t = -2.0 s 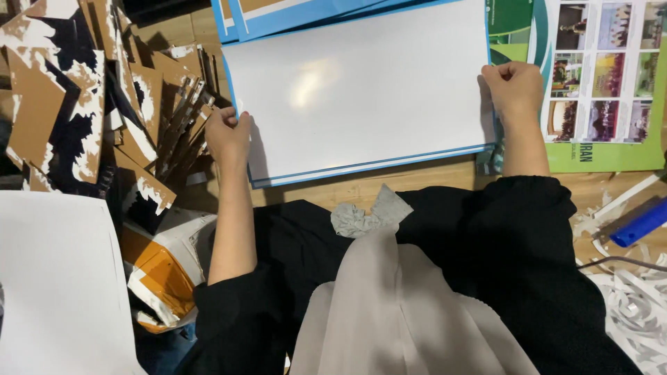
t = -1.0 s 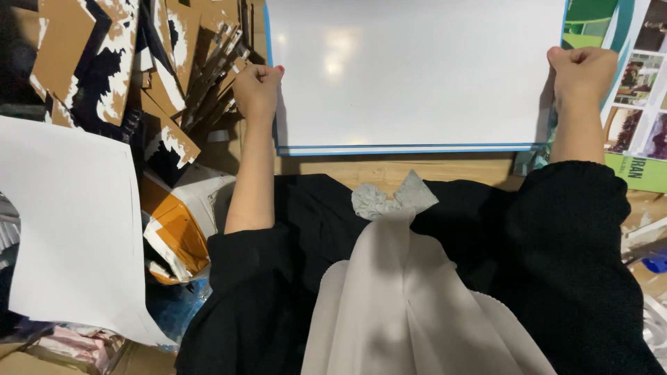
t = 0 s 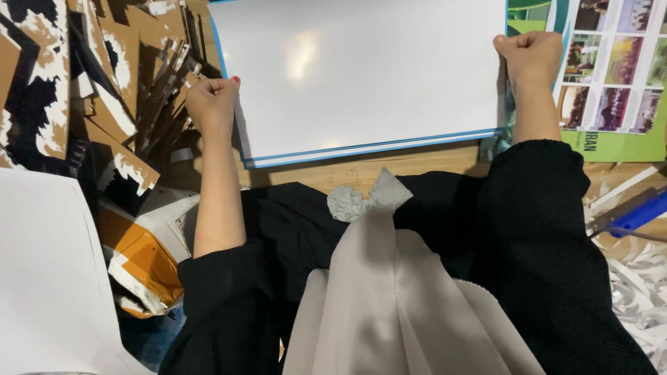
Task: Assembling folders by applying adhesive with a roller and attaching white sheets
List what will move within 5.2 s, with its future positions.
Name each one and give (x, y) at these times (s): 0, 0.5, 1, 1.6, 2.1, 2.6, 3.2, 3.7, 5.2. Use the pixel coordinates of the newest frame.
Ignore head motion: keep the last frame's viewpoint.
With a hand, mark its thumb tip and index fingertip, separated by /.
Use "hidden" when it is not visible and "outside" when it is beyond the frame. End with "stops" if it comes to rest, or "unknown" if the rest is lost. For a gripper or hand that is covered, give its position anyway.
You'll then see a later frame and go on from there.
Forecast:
small green scraper: hidden hidden hidden hidden hidden hidden hidden (509, 158) (253, 26)
left hand: (234, 82)/(233, 90) (238, 82)/(233, 89) (237, 79)/(232, 87) (233, 81)/(223, 86) (238, 118)/(222, 100) (239, 129)/(227, 119) (267, 110)/(219, 93) (363, 121)/(333, 83) (311, 113)/(297, 76)
right hand: (500, 38)/(519, 59) (504, 40)/(522, 49) (501, 44)/(519, 49) (496, 46)/(507, 47) (495, 41)/(495, 23) (501, 38)/(502, 66) (556, 57)/(550, 59) (512, 156)/(533, 158) (265, 41)/(271, 23)

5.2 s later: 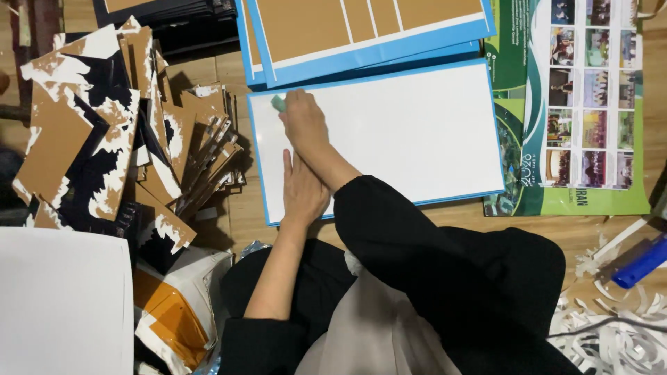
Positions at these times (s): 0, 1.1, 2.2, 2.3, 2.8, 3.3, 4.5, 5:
small green scraper: (280, 103) (407, 146) (537, 177) (476, 169) (464, 124) (313, 87) (250, 142) (250, 110)
left hand: (331, 174)/(318, 143) (331, 179)/(310, 149) (335, 188)/(305, 161) (346, 185)/(317, 157) (396, 180)/(372, 151) (405, 199)/(389, 163) (408, 197)/(394, 164) (397, 190)/(395, 162)
right hand: (290, 114)/(296, 101) (405, 155)/(413, 148) (515, 176)/(531, 174) (467, 178)/(482, 170) (461, 132)/(469, 123) (312, 99)/(322, 91) (264, 152)/(264, 144) (264, 121)/(266, 111)

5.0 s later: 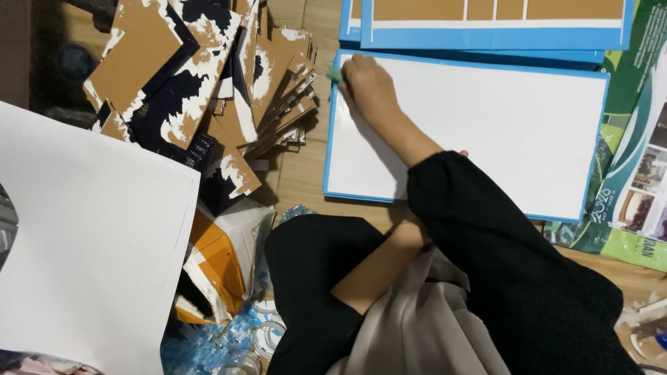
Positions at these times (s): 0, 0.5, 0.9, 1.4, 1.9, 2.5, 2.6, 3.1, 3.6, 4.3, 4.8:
small green scraper: (335, 74) (506, 66) (534, 112) (416, 193) (555, 238) (541, 262) stops
crumpled grey cloth: (414, 250) (414, 250) (414, 250) (414, 250) (414, 250) (405, 251) (398, 254) (445, 217) (454, 214) (458, 195) (421, 228)
left hand: (452, 195)/(462, 165) (465, 211)/(466, 166) (418, 165)/(403, 130) (369, 151)/(353, 123) (378, 169)/(361, 135) (385, 160)/(365, 131) (388, 160)/(370, 130) (402, 171)/(383, 130) stops
right hand: (343, 89)/(350, 79) (499, 76)/(510, 71) (524, 120)/(535, 123) (414, 202)/(423, 197) (548, 240)/(572, 240) (443, 253)/(450, 244) (427, 253)/(430, 245) (475, 146)/(474, 150) (487, 149)/(484, 154) (491, 125)/(487, 132) (448, 166)/(448, 167)

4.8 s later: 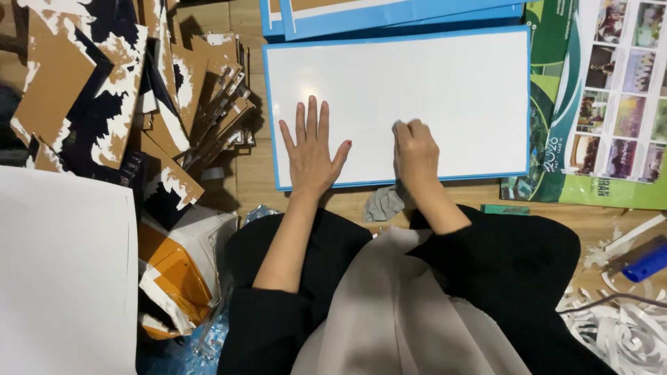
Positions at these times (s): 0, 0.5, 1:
crumpled grey cloth: (388, 198) (401, 167) (379, 210)
right hand: (400, 130)/(401, 131) (413, 97)/(408, 95) (384, 154)/(385, 152)

